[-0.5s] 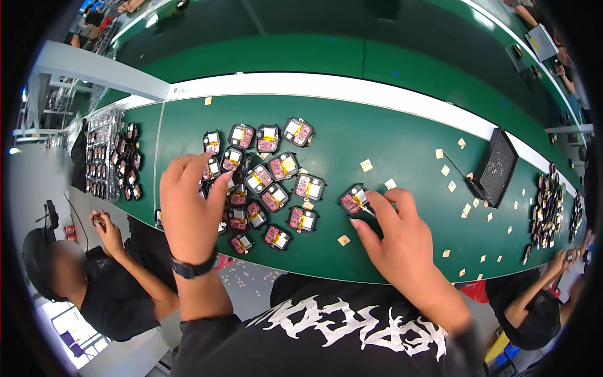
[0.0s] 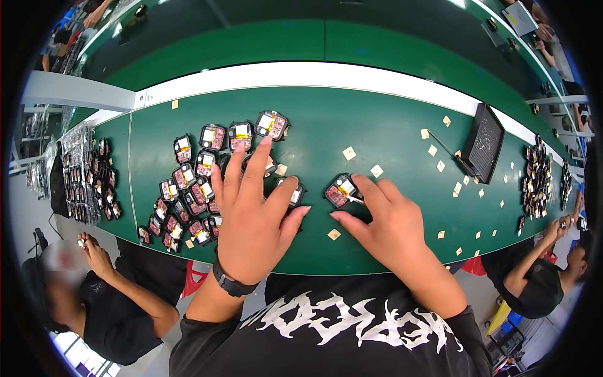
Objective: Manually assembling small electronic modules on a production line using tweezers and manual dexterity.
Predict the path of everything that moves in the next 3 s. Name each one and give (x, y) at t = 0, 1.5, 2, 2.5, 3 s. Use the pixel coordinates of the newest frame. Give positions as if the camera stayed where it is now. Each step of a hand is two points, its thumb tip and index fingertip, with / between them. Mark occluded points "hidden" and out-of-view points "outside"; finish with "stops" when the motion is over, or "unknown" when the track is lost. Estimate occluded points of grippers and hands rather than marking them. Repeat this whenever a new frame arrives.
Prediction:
black electronic module with pink circuit board: (340, 190) (341, 215) stops
black electronic module with silver battery: hidden hidden (445, 231) (426, 228) (425, 228)
metal tweezers: (357, 200) (516, 214) (490, 226) (444, 241) (443, 240)
right hand: (342, 216)/(358, 181) (517, 219)/(523, 211) (450, 255)/(458, 245) (445, 252)/(440, 250) (437, 250)/(438, 246)

